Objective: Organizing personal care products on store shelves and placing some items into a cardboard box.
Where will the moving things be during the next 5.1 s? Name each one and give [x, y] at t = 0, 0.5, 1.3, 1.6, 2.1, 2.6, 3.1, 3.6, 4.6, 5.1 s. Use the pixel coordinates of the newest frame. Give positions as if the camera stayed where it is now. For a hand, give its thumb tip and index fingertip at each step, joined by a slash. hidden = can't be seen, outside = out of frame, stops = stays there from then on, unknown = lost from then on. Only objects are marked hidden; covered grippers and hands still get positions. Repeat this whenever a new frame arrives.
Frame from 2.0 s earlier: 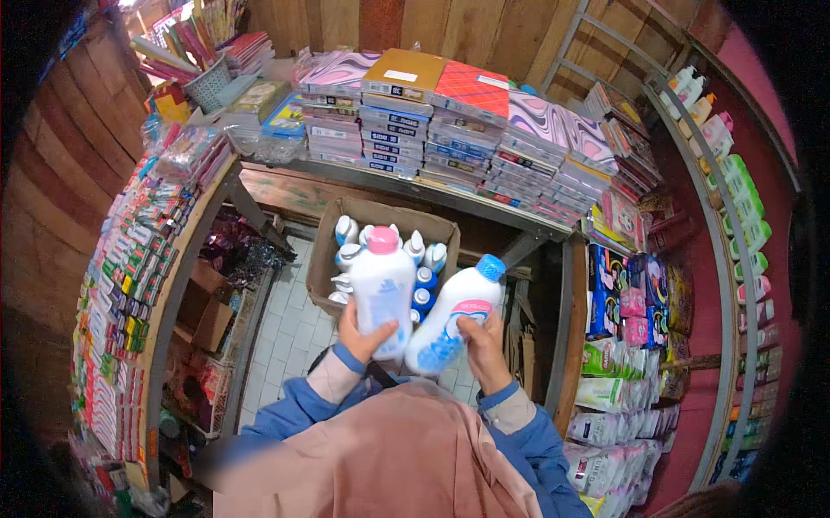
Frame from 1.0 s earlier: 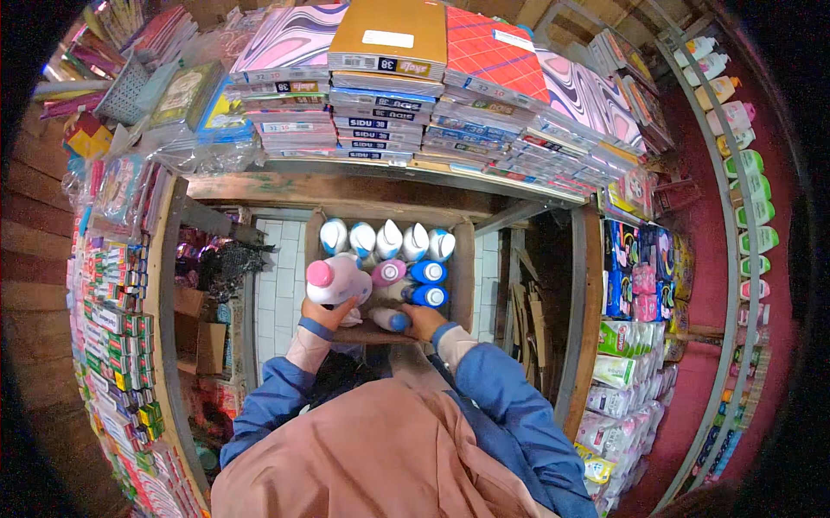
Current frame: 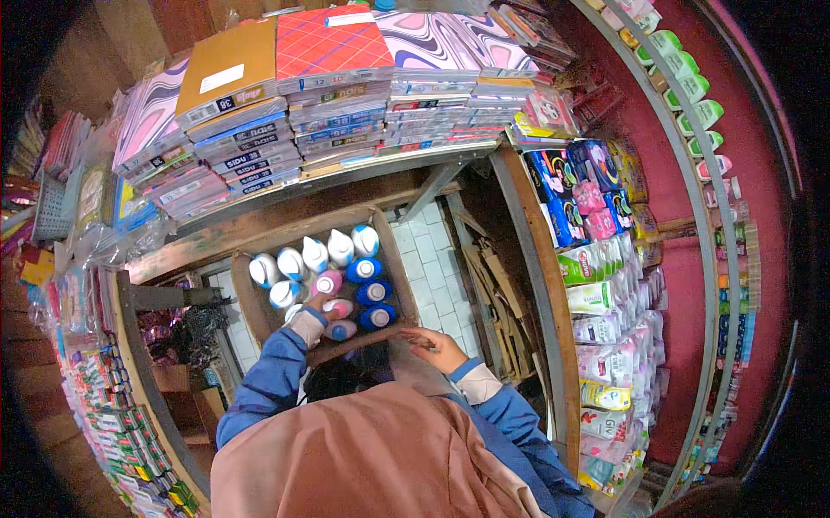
blue Mitu baby powder bottle: hidden hidden hidden hidden hidden hidden [774, 304] [705, 329] [650, 208] [640, 220]
left hand: [338, 314]/[333, 299] [388, 293]/[387, 280] [641, 367]/[647, 355] [674, 336]/[682, 322] [710, 254]/[714, 241] [729, 270]/[744, 227] [723, 335]/[738, 273] [689, 389]/[695, 341] [648, 240]/[648, 224] [642, 263]/[639, 230]
right hand: [412, 349]/[403, 329] [443, 344]/[435, 323] [733, 421]/[746, 414] unknown

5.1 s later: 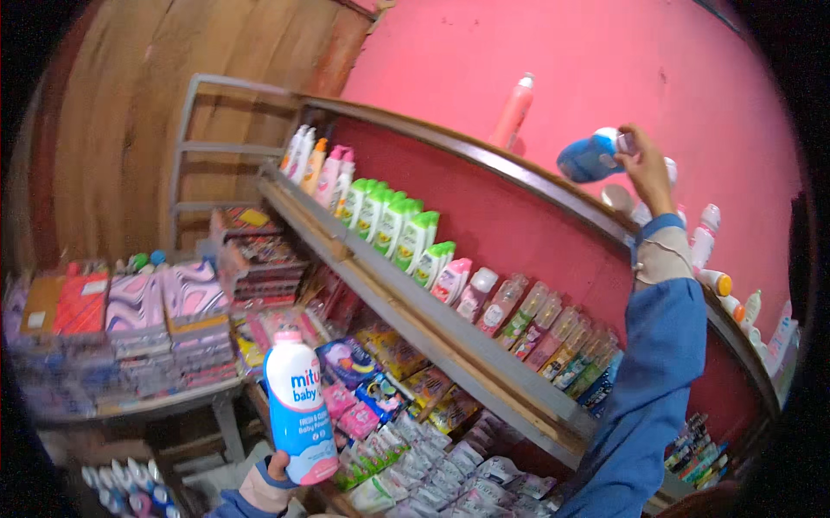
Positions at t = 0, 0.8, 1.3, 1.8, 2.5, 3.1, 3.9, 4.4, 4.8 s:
blue Mitu baby powder bottle: [300, 409] outside [122, 482] [152, 508] [141, 497] stops
blue Mitu baby powder bottle: [593, 157] [271, 501] [127, 486] [163, 502] stops
coral pink pump bottle: [514, 113] [514, 113] [514, 113] [514, 113] [514, 113] [514, 113] [514, 113] [525, 110] [511, 87]
left hand: [280, 453]/[322, 417] outside [122, 495]/[121, 485] outside/[148, 508] [152, 500]/[138, 481] outside/[319, 486] [364, 303]/[355, 245] [302, 275]/[301, 236] [294, 270]/[293, 230]
right hand: [619, 154]/[622, 129] [353, 460]/[333, 418] [136, 465]/[121, 445] [151, 476]/[143, 469] [202, 491]/[190, 466] [388, 450]/[392, 423] [522, 117]/[548, 91] [507, 117]/[556, 95] [497, 97]/[549, 73]

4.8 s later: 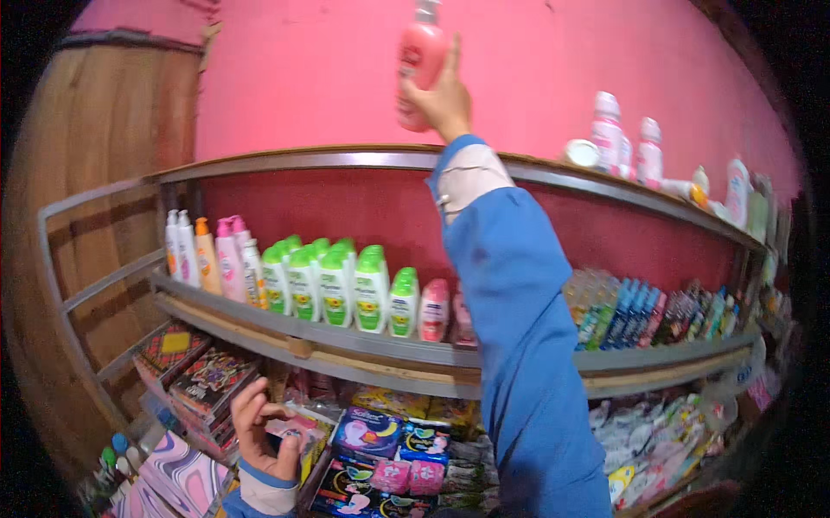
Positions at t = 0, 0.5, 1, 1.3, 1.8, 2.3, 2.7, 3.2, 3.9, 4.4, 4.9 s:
coral pink pump bottle: [420, 67] [370, 319] [535, 466] [503, 482] outside hidden hidden hidden hidden hidden hidden
large pink and white My Baby bottle: [737, 192] [737, 192] [737, 192] [737, 192] [737, 192] [715, 156] [711, 249] [559, 510] hidden hidden hidden
left hand: [296, 435]/[257, 391] [377, 390]/[309, 339] [484, 483]/[479, 427] [487, 488]/[509, 444] outside/[522, 517] unknown
right hand: [406, 85]/[464, 37] [432, 326]/[412, 265] [603, 456]/[604, 431] [699, 327]/[700, 298] [741, 203]/[748, 189] [714, 173]/[720, 157] [645, 242]/[648, 214] outside/[561, 503] unknown

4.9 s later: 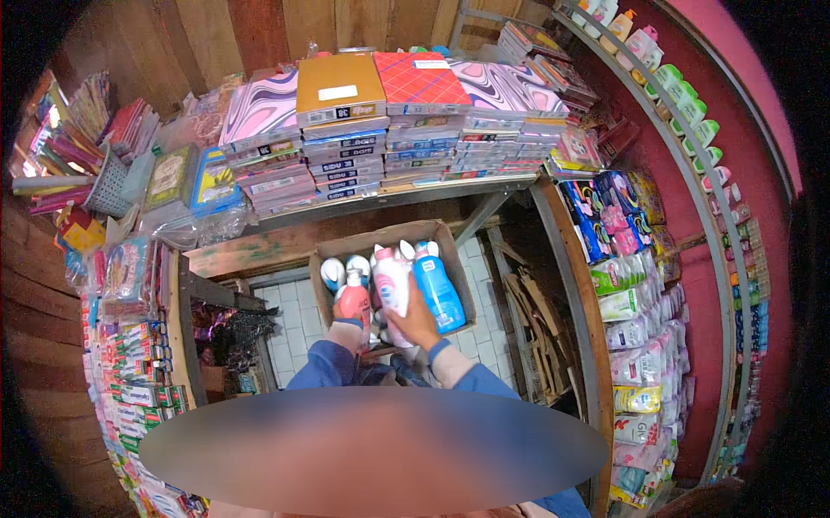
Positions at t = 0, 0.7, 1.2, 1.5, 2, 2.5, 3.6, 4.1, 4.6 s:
pink bottle with large rounded cap: hidden hidden hidden hidden hidden hidden [735, 248] [651, 239] [689, 257]
left hand: [368, 301]/[353, 286] [368, 315]/[346, 287] [518, 355]/[516, 320] [627, 391]/[644, 361] [680, 347]/[691, 323] [652, 320]/[660, 299] [702, 279]/[705, 240] [627, 272]/[618, 236] [648, 289]/[631, 242]
right hand: [390, 310]/[415, 273] [430, 352]/[434, 335] [554, 387]/[562, 376] [657, 401]/[666, 393] unknown

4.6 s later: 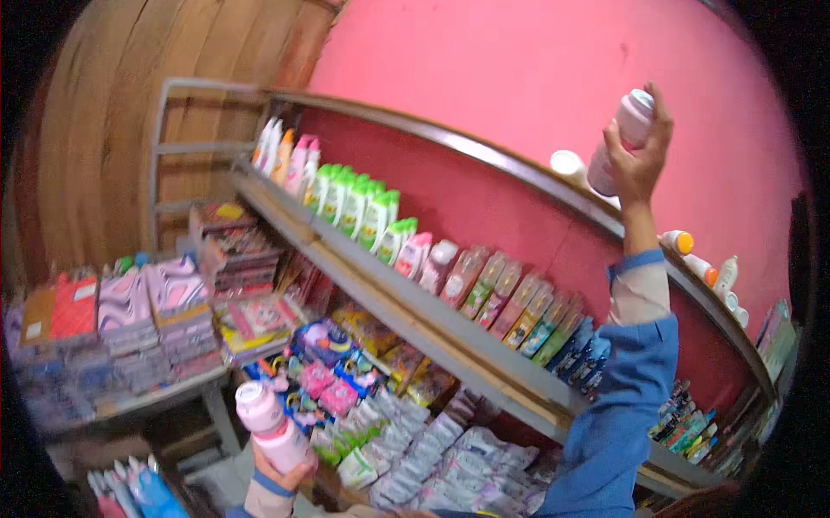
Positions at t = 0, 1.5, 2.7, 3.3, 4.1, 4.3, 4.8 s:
pink bottle with large rounded cap: [272, 429] [127, 504] outside stops
pink bottle with large rounded cap: [621, 142] [144, 497] outside stops
slim white bottle with blue cap: [569, 166] [569, 166] [569, 166] [530, 194] [442, 254] [382, 353] [404, 429]
left hand: [306, 466]/[273, 416] outside/[143, 517] outside [317, 457]/[315, 440] [342, 358]/[368, 342] [345, 348]/[378, 340] [393, 429]/[418, 422]
right hand: [617, 120]/[651, 85] [157, 514]/[152, 489] [613, 412]/[624, 368] [550, 153]/[569, 141] [429, 319]/[425, 307] [381, 420]/[375, 406] [588, 429]/[589, 415]

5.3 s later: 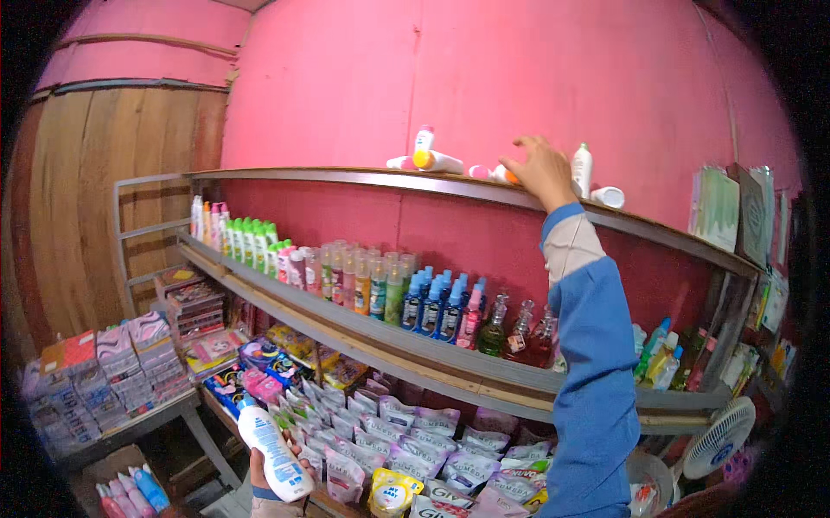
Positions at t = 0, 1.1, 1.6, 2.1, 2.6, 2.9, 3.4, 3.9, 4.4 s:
slim white bottle with blue cap: [274, 452] [338, 469] [293, 446] [208, 378] [199, 348] [207, 325] [230, 338] [206, 379] [180, 388]
small white bottle with orange cap: [507, 174] [416, 450] [340, 444] [245, 381] [235, 358] [242, 339] [270, 350] [248, 386] [218, 396]
small white bottle with yellow cap: [437, 162] [437, 162] [437, 162] [437, 162] [476, 166] [474, 157] [486, 159] [462, 160] [470, 168]
left hand: [246, 444]/[284, 431] [304, 468]/[360, 446] [259, 440]/[296, 428] [229, 372]/[250, 376] [219, 346]/[227, 350] [224, 330]/[223, 333] [239, 347]/[240, 354] [211, 360]/[227, 365] [193, 362]/[217, 359]
right hand: [505, 161]/[517, 144] [413, 420]/[386, 402] [297, 402]/[296, 393] [415, 149]/[425, 131] [490, 164]/[492, 158] [487, 143]/[485, 131] [481, 126]/[482, 121] [405, 147]/[409, 142] [416, 167]/[426, 158]

